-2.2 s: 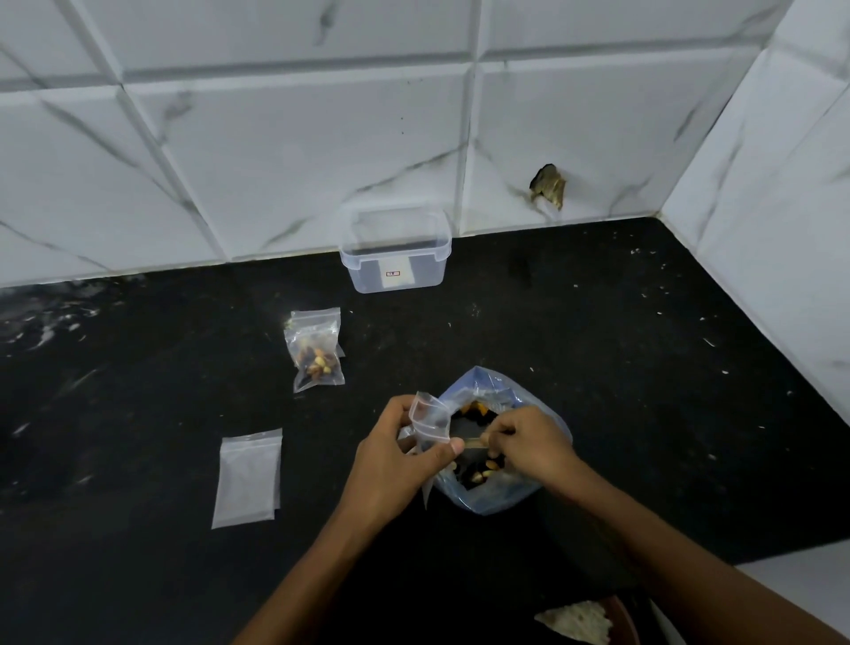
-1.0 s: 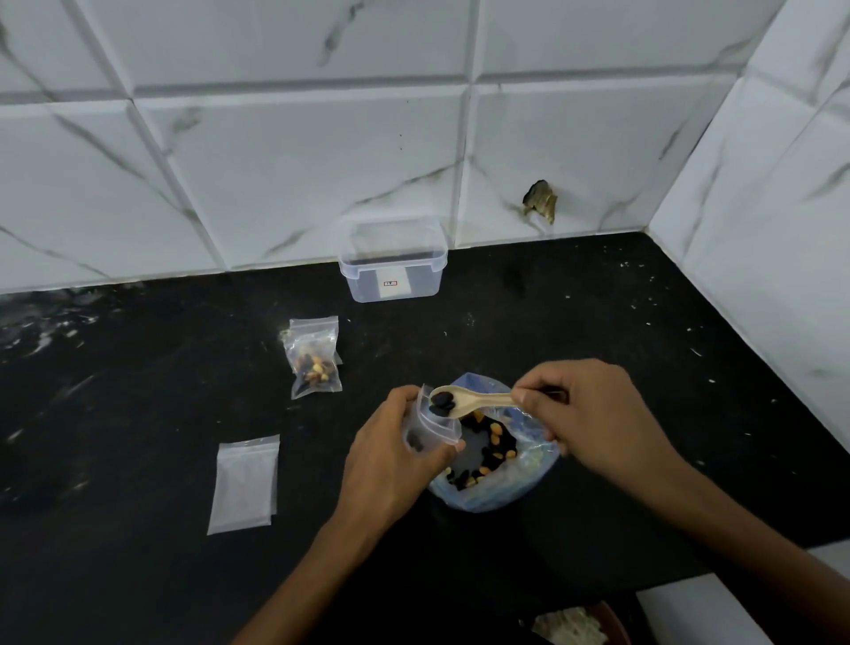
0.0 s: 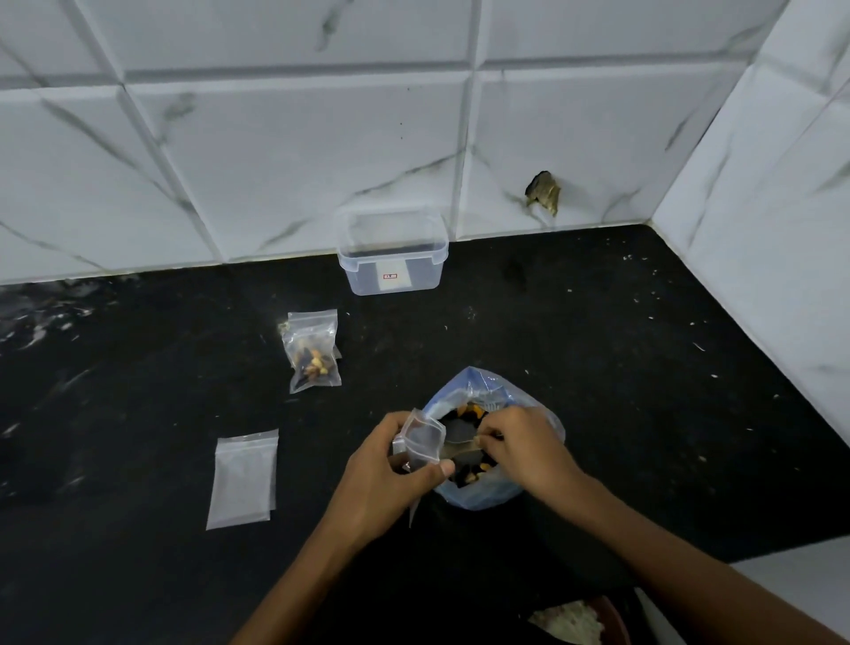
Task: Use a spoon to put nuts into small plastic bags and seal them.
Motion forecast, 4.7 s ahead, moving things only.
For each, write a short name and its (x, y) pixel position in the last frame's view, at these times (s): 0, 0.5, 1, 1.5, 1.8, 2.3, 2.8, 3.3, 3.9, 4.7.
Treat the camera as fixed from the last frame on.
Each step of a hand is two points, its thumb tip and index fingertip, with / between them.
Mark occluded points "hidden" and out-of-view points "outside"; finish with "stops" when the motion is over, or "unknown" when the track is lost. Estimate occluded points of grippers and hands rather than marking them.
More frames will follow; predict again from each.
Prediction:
small wooden spoon: (465, 447) (463, 439) (505, 403) (475, 393) (454, 398) (509, 426) (468, 449) (496, 412) (457, 400) (466, 426)
small clear zip bag: (421, 444) (421, 438) (413, 421) (438, 410) (435, 405) (411, 427) (421, 437) (417, 432) (435, 408) (413, 421)
left hand: (449, 467)/(436, 424) (451, 458)/(434, 414) (442, 441)/(420, 393) (467, 431)/(441, 380) (468, 428)/(441, 376) (441, 445)/(422, 403) (449, 457)/(435, 418) (448, 450)/(428, 406) (465, 430)/(439, 381) (443, 440)/(422, 400)
right hand: (478, 434)/(473, 441) (480, 427)/(472, 435) (542, 399)/(530, 406) (497, 378)/(489, 382) (475, 485)/(483, 439) (524, 411)/(520, 420) (482, 438)/(476, 448) (533, 405)/(524, 415) (499, 466)/(488, 440) (481, 424)/(475, 428)

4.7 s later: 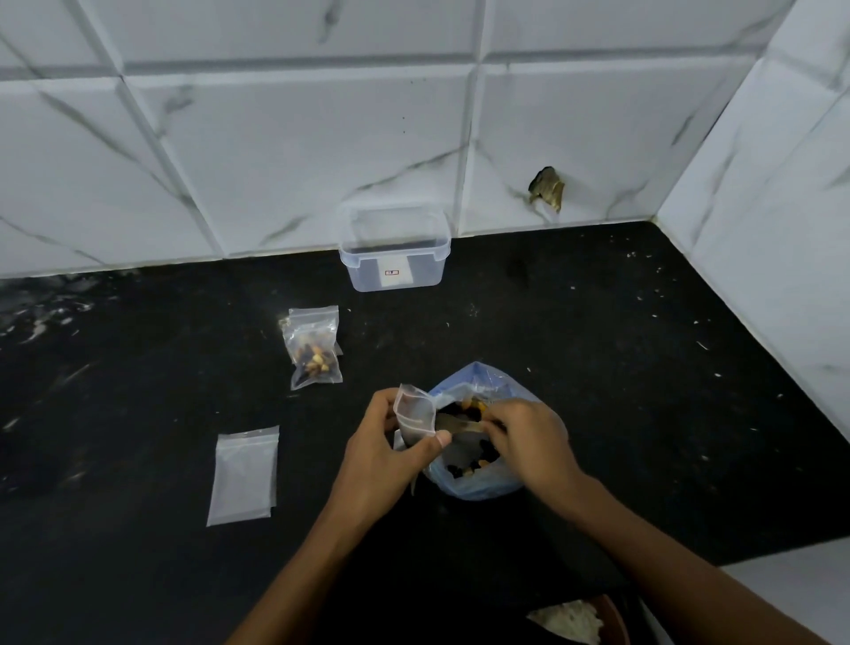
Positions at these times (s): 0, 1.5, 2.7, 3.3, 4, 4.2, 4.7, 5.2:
small wooden spoon: (467, 424) (482, 400) (459, 427) (502, 396) (460, 402) (499, 370) (488, 443) (487, 446)
small clear zip bag: (414, 419) (439, 414) (422, 426) (422, 417) (426, 407) (402, 406) (407, 406) (423, 394)
left hand: (444, 438)/(424, 398) (472, 437)/(443, 387) (451, 446)/(429, 407) (452, 437)/(424, 392) (454, 429)/(422, 386) (436, 421)/(404, 385) (440, 421)/(409, 384) (458, 409)/(423, 376)
right hand: (483, 422)/(477, 426) (510, 385)/(500, 392) (461, 432)/(459, 445) (541, 392)/(533, 400) (498, 469)/(489, 439) (534, 375)/(523, 375) (500, 444)/(503, 437) (434, 409)/(434, 374)

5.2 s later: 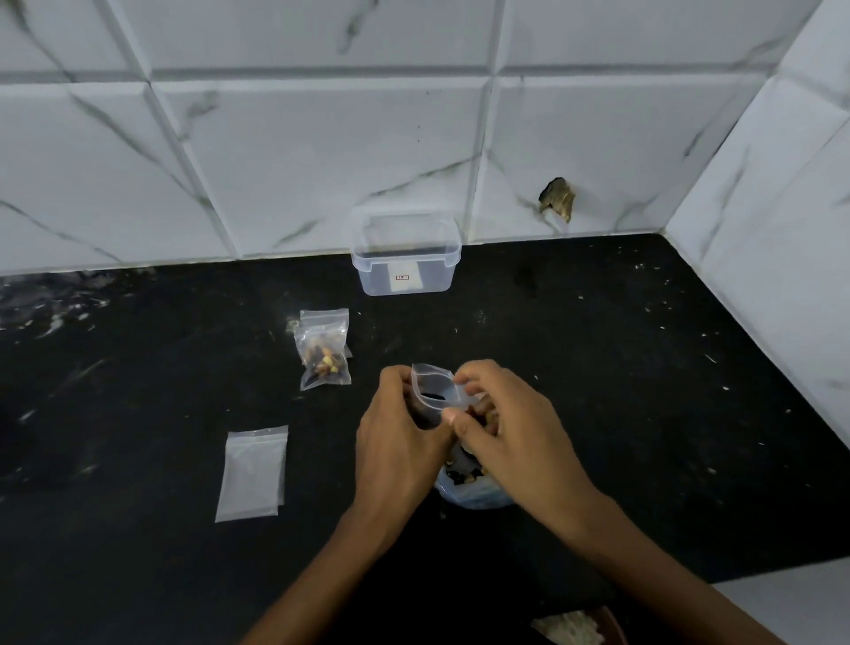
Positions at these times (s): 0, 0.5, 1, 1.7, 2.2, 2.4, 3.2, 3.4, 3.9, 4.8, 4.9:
small clear zip bag: (434, 396) (433, 407) (422, 382) (421, 377) (423, 377) (420, 376) (329, 397) (323, 389) (327, 380) stops
left hand: (468, 412)/(434, 379) (410, 385)/(422, 377) (397, 344)/(408, 349) (409, 349)/(416, 346) (411, 348)/(415, 345) (398, 349)/(405, 348) (294, 386)/(301, 389) (291, 374)/(299, 378) (298, 353)/(305, 355) (248, 481)/(219, 480) (250, 483)/(218, 480)
right hand: (445, 411)/(446, 377) (451, 388)/(443, 390) (445, 355)/(438, 351) (434, 354)/(426, 351) (435, 352)/(425, 349) (438, 351)/(428, 349) (345, 368)/(340, 368) (338, 358)/(334, 360) (343, 350)/(341, 351) (269, 448)/(277, 429) (267, 451)/(277, 426)

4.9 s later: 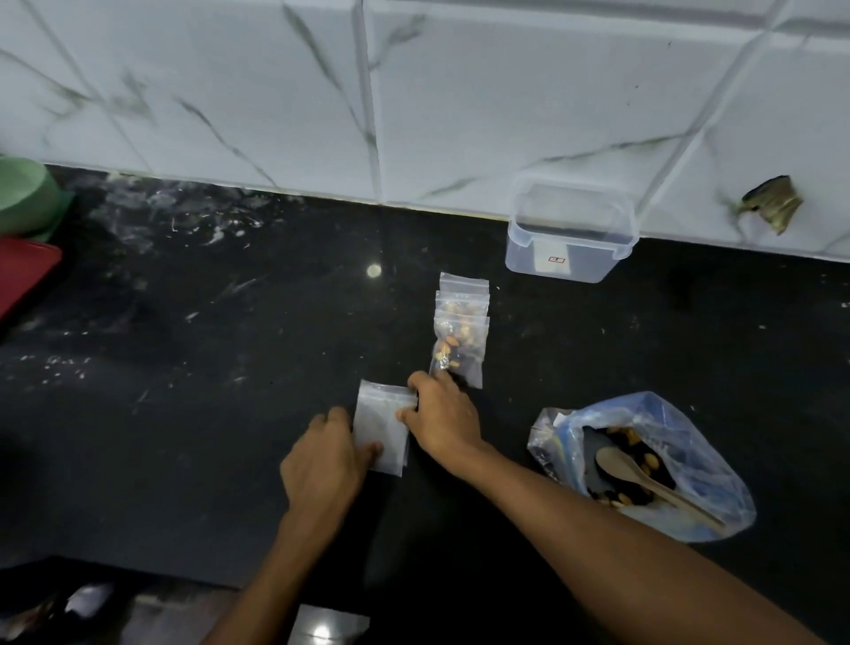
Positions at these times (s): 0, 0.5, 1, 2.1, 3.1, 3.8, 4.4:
small wooden spoon: (649, 484) (649, 484) (649, 484) hidden (648, 483) (647, 500) (630, 484)
small clear zip bag: (382, 427) (378, 433) (387, 447) (664, 451) (687, 478) (667, 514) (666, 511)
left hand: (380, 437)/(351, 426) (379, 440)/(353, 433) (363, 436)/(358, 439) (589, 393)/(598, 415) (630, 503)/(624, 412) (629, 555)/(629, 458) (624, 544)/(627, 459)
right hand: (398, 410)/(409, 387) (409, 411)/(405, 408) (411, 415)/(409, 415) (612, 418)/(607, 436) (668, 507)/(668, 495) (673, 498)/(651, 481) (663, 489)/(647, 497)

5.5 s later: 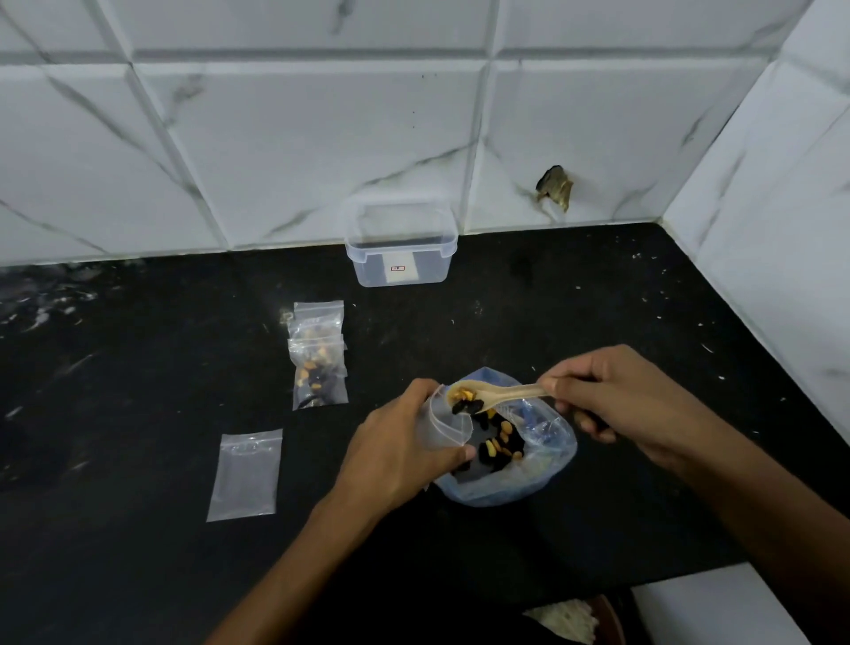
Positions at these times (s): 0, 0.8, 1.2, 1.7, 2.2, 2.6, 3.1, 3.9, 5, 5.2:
small wooden spoon: (505, 394) (518, 425) (466, 425) (472, 419) (510, 391) (472, 391) (523, 394) (504, 431) (493, 432) (501, 415)
small clear zip bag: (444, 420) (414, 428) (426, 425) (419, 423) (422, 409) (437, 406) (415, 416) (425, 443) (416, 437) (417, 431)
left hand: (475, 449)/(448, 388) (447, 445)/(425, 398) (457, 447)/(441, 403) (452, 440)/(435, 398) (458, 432)/(430, 380) (468, 428)/(447, 378) (445, 433)/(428, 391) (456, 467)/(438, 410) (447, 459)/(431, 406) (448, 456)/(430, 401)
right hand: (549, 381)/(531, 389) (536, 422)/(529, 432) (474, 422)/(463, 426) (489, 412)/(479, 420) (554, 386)/(537, 389) (491, 400)/(488, 398) (539, 378)/(537, 384) (524, 420)/(532, 443) (528, 427)/(515, 432) (541, 410)/(526, 416)

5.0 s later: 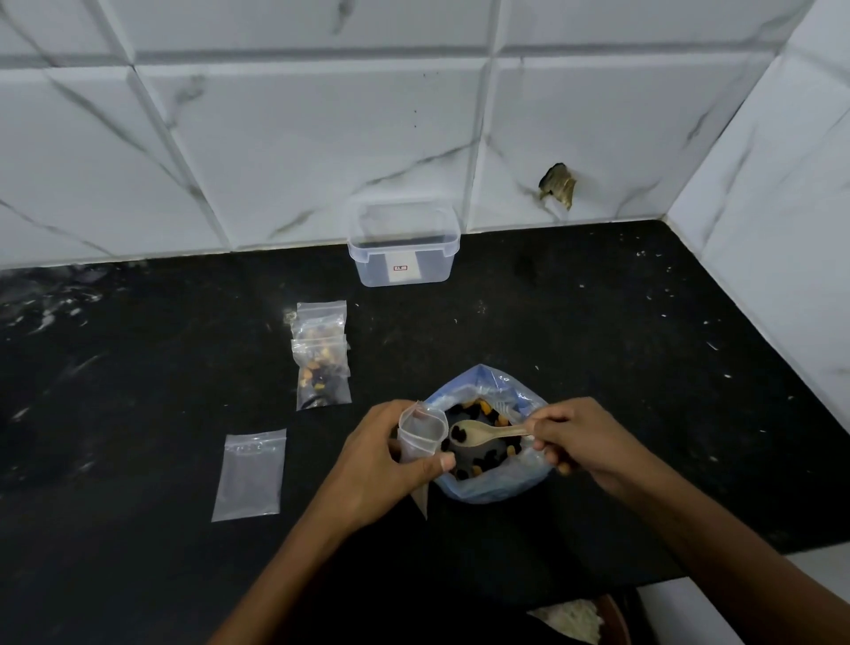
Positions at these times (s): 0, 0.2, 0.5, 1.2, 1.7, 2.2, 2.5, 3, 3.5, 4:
small wooden spoon: (497, 432) (505, 415) (485, 390) (493, 442) (472, 434) (512, 399) (484, 396) (459, 391) (489, 434) (465, 433)
small clear zip bag: (420, 438) (421, 432) (433, 423) (423, 432) (423, 431) (426, 425) (437, 417) (432, 409) (416, 439) (428, 445)
left hand: (450, 459)/(434, 406) (451, 457)/(433, 401) (460, 449)/(438, 390) (452, 453)/(434, 405) (454, 454)/(435, 404) (457, 450)/(433, 394) (466, 443)/(443, 388) (465, 433)/(435, 379) (442, 461)/(427, 412) (453, 466)/(438, 409)
right hand: (531, 427)/(519, 432) (545, 410)/(530, 416) (524, 376)/(511, 385) (512, 427)/(516, 448) (490, 426)/(479, 434) (554, 393)/(538, 397) (509, 382)/(496, 390) (489, 433)/(489, 421) (505, 428)/(497, 432) (472, 430)/(464, 441)

